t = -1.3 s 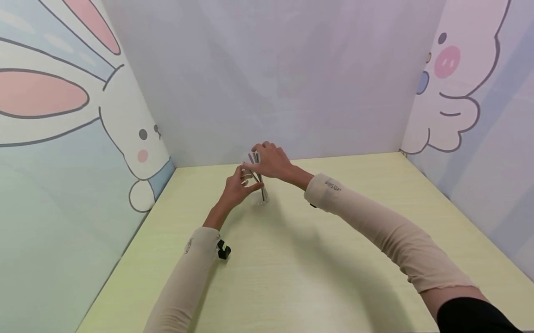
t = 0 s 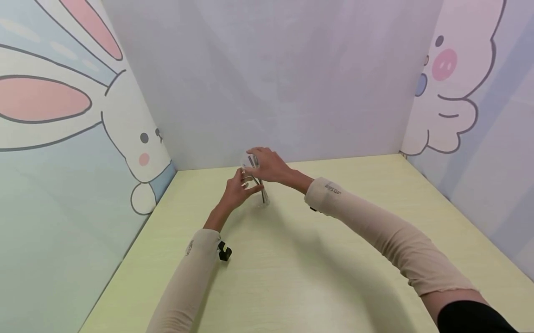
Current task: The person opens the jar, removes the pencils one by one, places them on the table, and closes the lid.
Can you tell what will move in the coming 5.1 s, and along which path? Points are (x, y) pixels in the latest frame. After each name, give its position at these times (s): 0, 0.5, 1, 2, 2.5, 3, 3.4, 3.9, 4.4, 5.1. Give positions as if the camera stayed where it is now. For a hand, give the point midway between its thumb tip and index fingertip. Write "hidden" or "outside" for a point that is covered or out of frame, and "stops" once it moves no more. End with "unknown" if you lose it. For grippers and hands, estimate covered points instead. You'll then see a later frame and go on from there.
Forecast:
translucent round jar lid: (252, 161) (252, 161) (252, 161) (252, 162) (252, 161) (253, 161) (253, 161) (255, 155) (272, 155) (282, 183)
right hand: (245, 161) (246, 160) (245, 160) (245, 158) (245, 161) (246, 161) (246, 161) (250, 155) (267, 156) (276, 186)

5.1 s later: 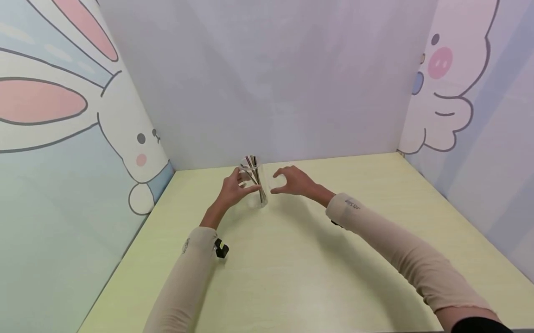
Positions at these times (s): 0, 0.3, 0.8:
translucent round jar lid: (279, 182) (277, 193) (276, 197)
right hand: (273, 186) (273, 196) (273, 202)

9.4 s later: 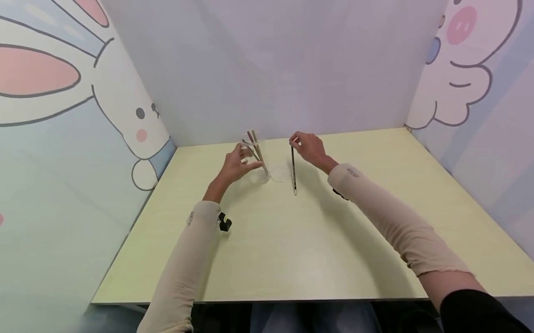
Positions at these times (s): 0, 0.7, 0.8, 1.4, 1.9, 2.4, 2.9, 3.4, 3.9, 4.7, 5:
black striped pencil: (294, 169) (292, 181) stops
right hand: (291, 141) (291, 158) (290, 159) (290, 161) (290, 161) (289, 157) (285, 145) (274, 126) (258, 123) (251, 131) (250, 134)

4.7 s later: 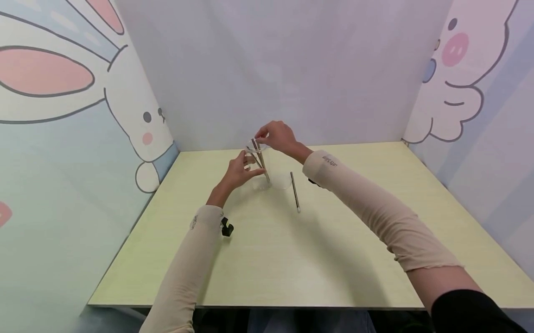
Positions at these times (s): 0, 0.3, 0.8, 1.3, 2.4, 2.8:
tan wooden pencil: (263, 161) (262, 161) (262, 162) (262, 159) (262, 136) (262, 124)
right hand: (255, 139) (254, 141) (254, 142) (255, 138) (256, 105) (257, 90)

